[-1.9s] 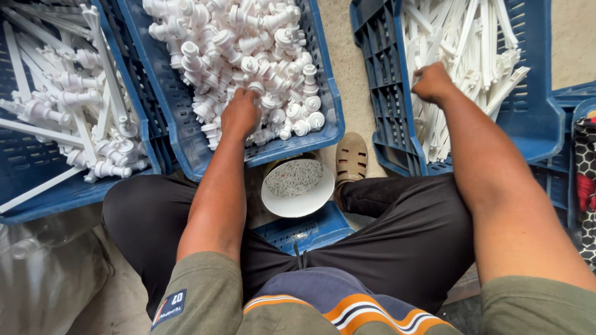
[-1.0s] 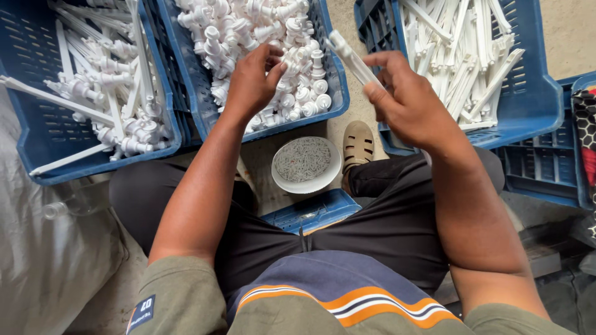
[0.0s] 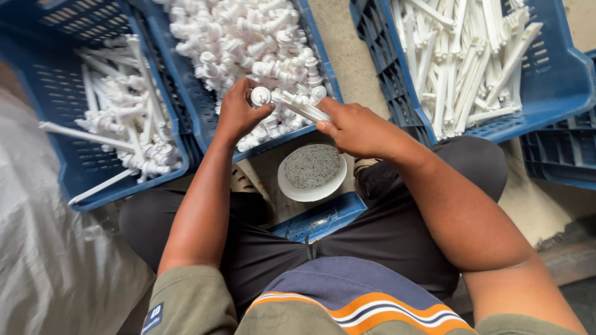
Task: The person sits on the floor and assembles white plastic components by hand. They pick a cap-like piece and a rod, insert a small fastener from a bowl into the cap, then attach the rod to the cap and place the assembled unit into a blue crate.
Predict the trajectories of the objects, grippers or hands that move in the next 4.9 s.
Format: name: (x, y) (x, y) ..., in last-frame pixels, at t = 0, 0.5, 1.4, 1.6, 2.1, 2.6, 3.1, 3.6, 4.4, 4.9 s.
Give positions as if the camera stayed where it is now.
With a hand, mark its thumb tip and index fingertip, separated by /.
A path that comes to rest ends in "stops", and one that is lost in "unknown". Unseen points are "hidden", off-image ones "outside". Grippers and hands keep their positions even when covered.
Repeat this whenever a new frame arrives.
white plastic rod: (321, 119) (314, 136) (315, 136) (315, 139) (316, 147) (309, 145) (317, 139) (318, 138) (341, 160) (329, 159)
white plastic threaded cap: (260, 96) (247, 116) (266, 120) (272, 124) (286, 135) (288, 137) (293, 135) (292, 135) (294, 134) (291, 128)
left hand: (267, 106)/(253, 90) (240, 97)/(257, 113) (278, 130)/(276, 104) (282, 134)/(286, 109) (296, 144)/(293, 126) (295, 147)/(294, 126) (296, 145)/(294, 125) (295, 144)/(294, 124) (300, 145)/(293, 120) (299, 138)/(294, 116)
right hand: (319, 124)/(321, 112) (289, 147)/(291, 121) (299, 136)/(313, 136) (300, 142)/(314, 140) (300, 150)/(294, 124) (295, 149)/(293, 130) (301, 145)/(310, 122) (304, 142)/(315, 122) (306, 143)/(314, 126) (294, 158)/(293, 126)

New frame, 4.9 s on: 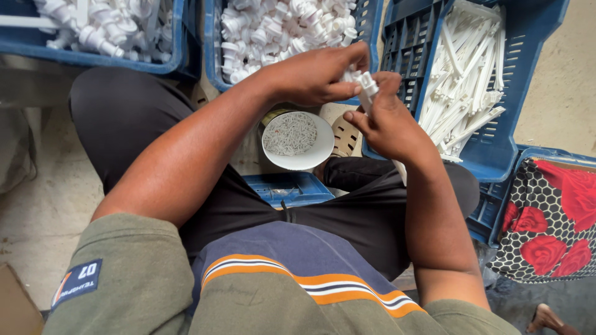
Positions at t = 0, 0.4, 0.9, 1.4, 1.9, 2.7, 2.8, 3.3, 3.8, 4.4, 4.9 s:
white plastic threaded cap: (356, 79) (360, 81) (363, 77) (367, 82) (371, 85) (366, 81) (367, 79) (369, 76) (372, 76) (377, 78) (378, 76)
small metal pin: hidden hidden hidden hidden hidden (363, 110) (362, 115) (367, 89) (364, 86) hidden hidden
left hand: (362, 93)/(364, 69) (359, 93)/(365, 69) (360, 87)/(367, 63) (364, 92)/(371, 68) (366, 94)/(373, 71) (364, 92)/(368, 66) (363, 94)/(367, 65) (364, 98)/(370, 59) (363, 97)/(372, 53) (368, 98)/(378, 59) (373, 99)/(385, 58)
right hand: (347, 111)/(372, 78) (309, 151)/(301, 147) (291, 146)/(283, 142) (300, 151)/(288, 151) (302, 139)/(296, 132) (379, 110)/(376, 103) (379, 104)/(381, 100) (371, 89)/(375, 89) (366, 86)/(372, 87) (368, 91)/(381, 81) (379, 91)/(388, 86)

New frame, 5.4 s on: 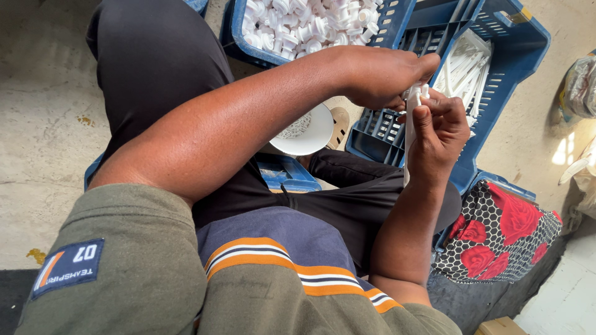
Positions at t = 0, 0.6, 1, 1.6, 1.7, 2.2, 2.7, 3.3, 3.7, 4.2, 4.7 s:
white plastic rod: (410, 137) (404, 135) (407, 135) (408, 134) (408, 134) (447, 125) (469, 125) (484, 107) outside hidden hidden
white plastic threaded cap: (415, 93) (410, 95) (413, 95) (412, 98) (411, 98) (417, 94) (416, 93) (436, 99) outside hidden hidden
left hand: (399, 108)/(421, 73) (398, 107)/(414, 72) (403, 108)/(417, 78) (411, 114)/(411, 85) (412, 115)/(411, 85) (411, 111)/(423, 76) (409, 107)/(434, 73) (429, 115)/(455, 82) outside outside (311, 20)/outside
right hand: (421, 107)/(423, 106) (411, 105)/(414, 112) (414, 105)/(416, 112) (413, 109)/(414, 116) (412, 108)/(414, 116) (422, 101)/(439, 108) (412, 105)/(427, 94) (422, 112)/(446, 98) (437, 91)/(472, 78) (436, 100)/(438, 93) (399, 127)/(405, 109)

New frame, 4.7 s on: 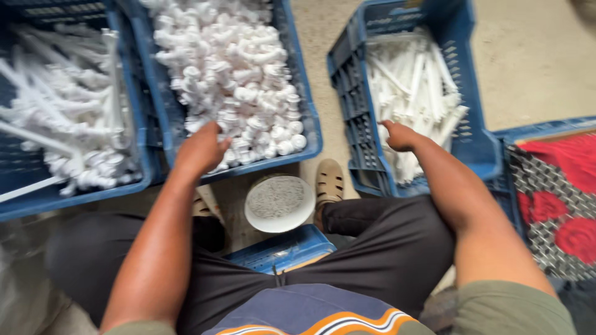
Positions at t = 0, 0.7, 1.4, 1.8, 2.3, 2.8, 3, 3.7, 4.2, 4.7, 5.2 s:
white plastic rod: hidden (377, 125) (394, 71) (336, 132) (322, 149) (340, 162) (342, 168) (340, 180) (340, 182) (339, 180) (330, 181)
white plastic threaded cap: hidden (191, 89) (207, 76) (233, 101) (250, 116) (261, 118) (277, 134) (285, 151) (288, 153) (288, 153) (294, 153)
left hand: (230, 139)/(218, 129) (195, 97)/(187, 77) (202, 77)/(203, 76) (235, 120)/(226, 71) (261, 124)/(241, 100) (265, 121)/(268, 92) (289, 148)/(285, 115) (300, 157)/(301, 141) (303, 160)/(300, 144) (303, 158)/(301, 146) (304, 161)/(295, 139)
right hand: (385, 137)/(380, 119) (370, 136)/(371, 122) (392, 85)/(393, 77) (340, 135)/(332, 122) (316, 144)/(305, 133) (325, 152)/(324, 132) (328, 159)/(322, 144) (325, 172)/(322, 162) (323, 174)/(321, 163) (323, 175)/(323, 166) (304, 162)/(301, 139)

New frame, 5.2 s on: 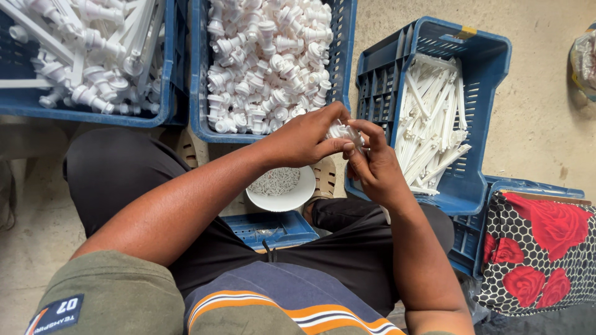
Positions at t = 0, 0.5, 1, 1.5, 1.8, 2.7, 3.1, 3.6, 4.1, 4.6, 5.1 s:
white plastic threaded cap: (340, 134) (337, 128) (335, 128) (340, 131) (341, 136) (342, 135) (342, 134) (342, 132) (343, 132) (344, 126) (349, 121)
left hand: (350, 145)/(343, 120) (351, 142)/(340, 120) (348, 144)/(338, 110) (348, 141)/(339, 116) (347, 146)/(342, 124) (342, 147)/(344, 122) (342, 146)/(347, 120) (342, 147)/(347, 119) (344, 146)/(345, 118) (344, 137)/(346, 114) (348, 133)/(350, 110)
right hand: (347, 146)/(352, 122) (346, 147)/(352, 121) (344, 148)/(347, 124) (344, 143)/(351, 128) (341, 145)/(351, 138) (339, 149)/(351, 140) (340, 148)/(350, 140) (339, 151)/(349, 139) (339, 144)/(349, 137) (333, 149)/(346, 132) (292, 188)/(289, 187)

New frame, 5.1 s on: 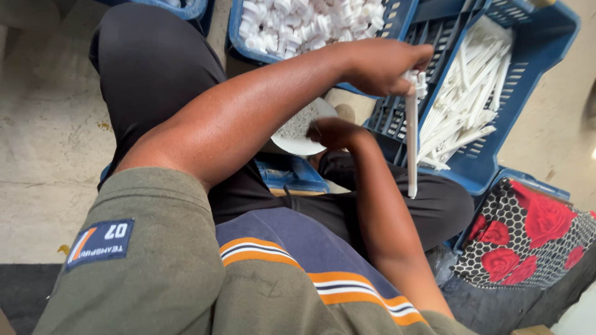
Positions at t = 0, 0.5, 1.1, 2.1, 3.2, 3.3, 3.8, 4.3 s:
white plastic threaded cap: (413, 81) (425, 75) (425, 76) (420, 78) (421, 75) (420, 76) (421, 77) (430, 78)
small metal pin: hidden hidden hidden (422, 100) (414, 85) (414, 84) (414, 84) hidden
left hand: (409, 93)/(418, 68) (418, 86)/(430, 59) (419, 89)/(431, 61) (412, 91)/(423, 62) (413, 89)/(422, 57) (412, 89)/(420, 57) (414, 91)/(419, 58) (417, 92)/(433, 56)
right hand: (313, 139)/(308, 137) (271, 116)/(273, 111) (316, 132)/(314, 129) (421, 103)/(435, 102) (411, 83)/(417, 98) (411, 82)/(416, 96) (408, 84)/(415, 88) (421, 86)/(418, 83)

